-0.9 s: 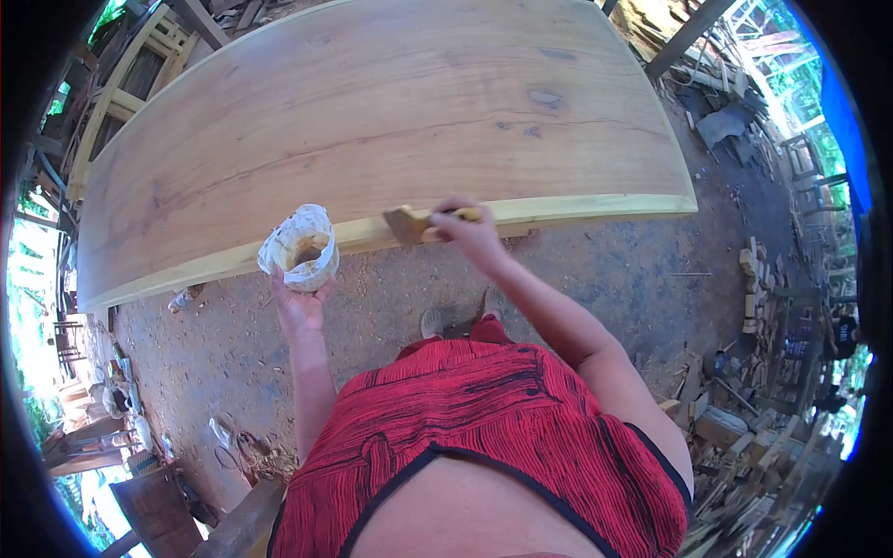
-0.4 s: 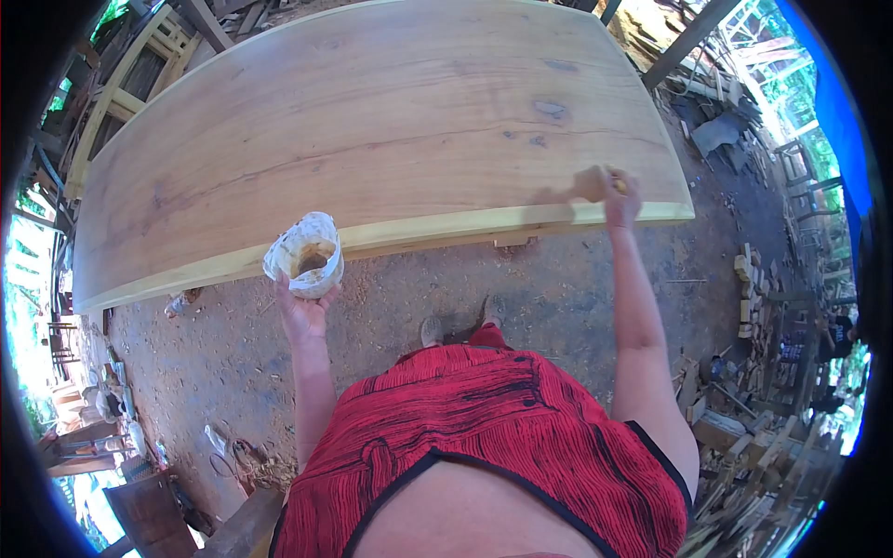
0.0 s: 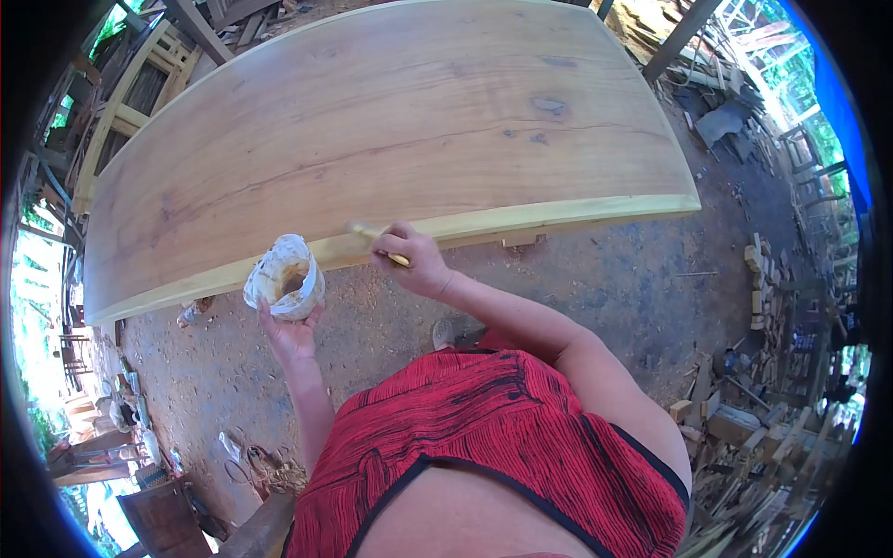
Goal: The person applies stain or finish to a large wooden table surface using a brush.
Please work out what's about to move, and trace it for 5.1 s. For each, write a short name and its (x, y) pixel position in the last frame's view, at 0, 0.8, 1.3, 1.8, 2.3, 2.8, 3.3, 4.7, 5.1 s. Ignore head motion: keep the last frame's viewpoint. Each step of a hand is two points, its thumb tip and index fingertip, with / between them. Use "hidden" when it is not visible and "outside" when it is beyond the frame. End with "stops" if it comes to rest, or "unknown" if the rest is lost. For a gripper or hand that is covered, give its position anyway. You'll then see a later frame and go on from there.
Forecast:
white plastic container of finish: (286, 278) (376, 234) (418, 214) (534, 194) (602, 190) (604, 170) (606, 150) (615, 85) (651, 97)
yellow-handled paintbrush: (377, 244) (636, 244) (491, 271) (690, 243) (641, 257) (715, 236) (674, 219) (685, 87) (693, 116)
left hand: (259, 300)/(270, 284) (347, 244)/(349, 232) (396, 218)/(386, 206) (536, 188)/(502, 182) (616, 184)/(575, 176) unknown
right hand: (382, 252)/(379, 248) (636, 260)/(640, 256) (496, 287)/(498, 282) (692, 253)/(695, 250) (638, 274)/(639, 270) (715, 246)/(717, 242) (678, 237)/(678, 230) (690, 89)/(690, 87) (707, 124)/(702, 119)

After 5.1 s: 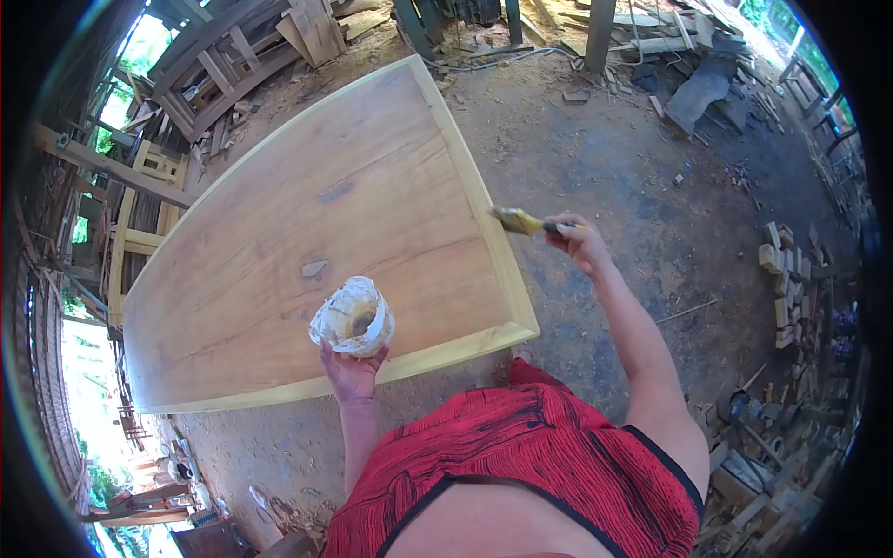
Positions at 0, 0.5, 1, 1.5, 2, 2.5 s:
white plastic container of finish: (353, 318) (346, 327) (378, 282) (399, 255) (398, 233) (389, 264)
yellow-handled paintbrush: (530, 225) (548, 307) (530, 234) (470, 90) (516, 199) (483, 117)
left hand: (320, 338)/(337, 318) (312, 353)/(332, 326) (343, 304)/(360, 288) (372, 264)/(377, 270) (372, 238)/(378, 252) (364, 278)/(368, 282)
right hand: (562, 227)/(555, 218) (595, 293)/(587, 293) (548, 202)/(543, 207) (487, 83)/(482, 86) (536, 175)/(526, 187) (499, 99)/(494, 104)

